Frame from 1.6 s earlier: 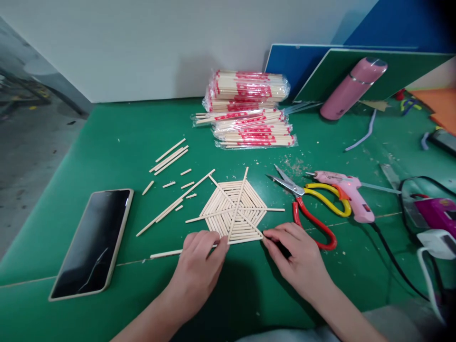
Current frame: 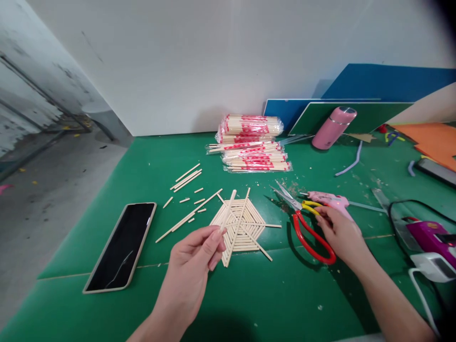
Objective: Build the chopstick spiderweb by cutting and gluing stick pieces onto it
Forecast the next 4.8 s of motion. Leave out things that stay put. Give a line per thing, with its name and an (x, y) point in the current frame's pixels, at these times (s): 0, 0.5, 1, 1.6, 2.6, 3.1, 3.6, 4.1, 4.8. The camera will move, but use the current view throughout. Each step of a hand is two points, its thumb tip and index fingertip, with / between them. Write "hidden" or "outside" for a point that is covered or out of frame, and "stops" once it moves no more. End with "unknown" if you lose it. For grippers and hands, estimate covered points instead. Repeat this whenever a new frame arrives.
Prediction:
red and yellow handled scissors: (303, 213) (307, 238) (280, 259) (276, 263) (281, 278) stops
long wooden chopstick: (228, 212) (241, 211) (248, 217) (258, 227) (263, 243) stops
left hand: (221, 232)/(224, 235) (233, 226)/(237, 230) (241, 230)/(244, 234) (247, 240)/(250, 248) (249, 253)/(258, 258) (247, 254)/(258, 258) (252, 255)/(262, 267) (247, 257)/(261, 262) (255, 255)/(256, 274)
right hand: (317, 216)/(314, 211) (312, 240)/(289, 235) (286, 283)/(278, 248) (283, 288)/(272, 248) (275, 279)/(271, 265) (276, 295)/(271, 269) (282, 311)/(276, 255) (273, 307)/(272, 260) (280, 303)/(273, 280)

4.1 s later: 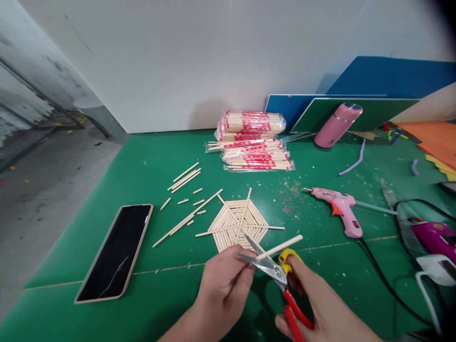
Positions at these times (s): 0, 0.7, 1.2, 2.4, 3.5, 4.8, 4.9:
red and yellow handled scissors: (286, 284) (288, 286) (286, 282) (286, 280) (289, 277) (303, 214) (303, 214)
long wooden chopstick: (270, 253) (269, 253) (271, 247) (269, 248) (259, 225) (229, 252) (229, 252)
left hand: (252, 266)/(267, 271) (262, 264)/(262, 285) (253, 261)/(266, 268) (256, 258)/(265, 270) (244, 241)/(248, 254) (244, 252)/(252, 250) (243, 250)/(251, 249)
right hand: (279, 317)/(277, 265) (287, 313)/(279, 287) (286, 303)/(277, 273) (280, 304)/(278, 269) (285, 306)/(284, 272) (264, 249)/(256, 245) (264, 248)/(256, 244)

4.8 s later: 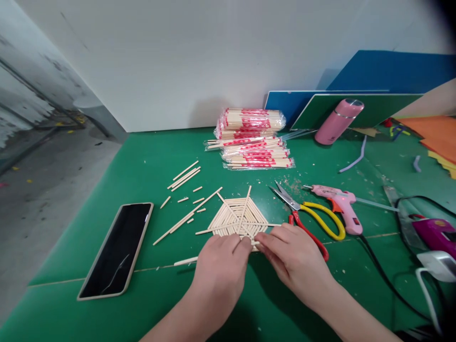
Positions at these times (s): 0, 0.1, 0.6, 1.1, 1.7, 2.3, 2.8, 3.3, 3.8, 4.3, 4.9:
long wooden chopstick: (228, 250) (228, 250) (228, 248) (227, 246) (201, 259) (186, 203) (185, 209) stops
short chopstick piece: hidden hidden hidden hidden (276, 252) (285, 228) (248, 266) (254, 270) (254, 263) stops
left hand: (243, 249)/(251, 248) (242, 248)/(250, 246) (240, 246)/(248, 245) (238, 243)/(244, 243) (232, 268)/(237, 270) (199, 194)/(202, 188) (246, 276)/(255, 269) (247, 271)/(250, 274) (245, 271)/(250, 269) (249, 273)/(253, 267) (247, 270)/(252, 265)
right hand: (263, 246)/(255, 243) (263, 245)/(255, 242) (259, 243)/(254, 241) (257, 239)/(252, 240) (279, 252)/(270, 257) (292, 237)/(282, 227) (255, 270)/(251, 282) (265, 276)/(262, 280) (282, 249)/(278, 245) (295, 209)/(294, 205) (328, 203)/(331, 199)

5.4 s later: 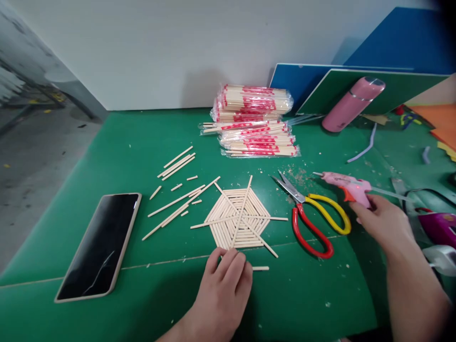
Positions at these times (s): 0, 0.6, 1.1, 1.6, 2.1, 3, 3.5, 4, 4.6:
pink hot glue gun: (353, 186) (312, 241) (289, 257) (287, 257) (285, 257) (294, 252) (288, 256) stops
left hand: (247, 273)/(252, 271) (239, 295)/(248, 280) (241, 294)/(249, 282) (240, 298)/(250, 284) (240, 297)/(250, 284) (222, 290)/(229, 283) (225, 291)/(231, 283) stops
right hand: (352, 201)/(359, 200) (316, 269)/(302, 256) (297, 289)/(287, 263) (296, 288)/(286, 262) (295, 288)/(286, 260) (300, 279)/(292, 264) (296, 286)/(288, 268) (295, 284)/(287, 266) (295, 283)/(287, 261)

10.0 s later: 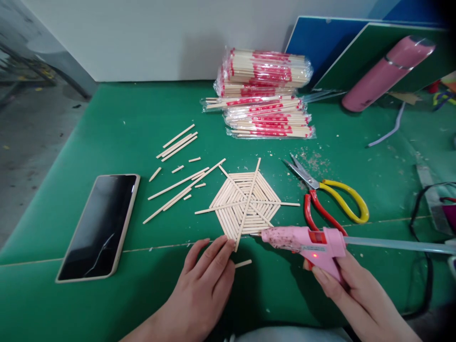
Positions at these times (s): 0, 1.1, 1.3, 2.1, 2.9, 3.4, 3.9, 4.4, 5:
pink hot glue gun: (312, 245) (322, 246) (324, 246) (329, 245) (337, 246) (342, 246) (336, 246) (341, 246) (341, 247)
right hand: (317, 273)/(307, 258) (328, 274)/(317, 261) (331, 276)/(319, 254) (333, 274)/(323, 258) (342, 277)/(333, 263) (345, 277)/(335, 258) (342, 277)/(332, 261) (344, 275)/(335, 259) (345, 276)/(337, 260)

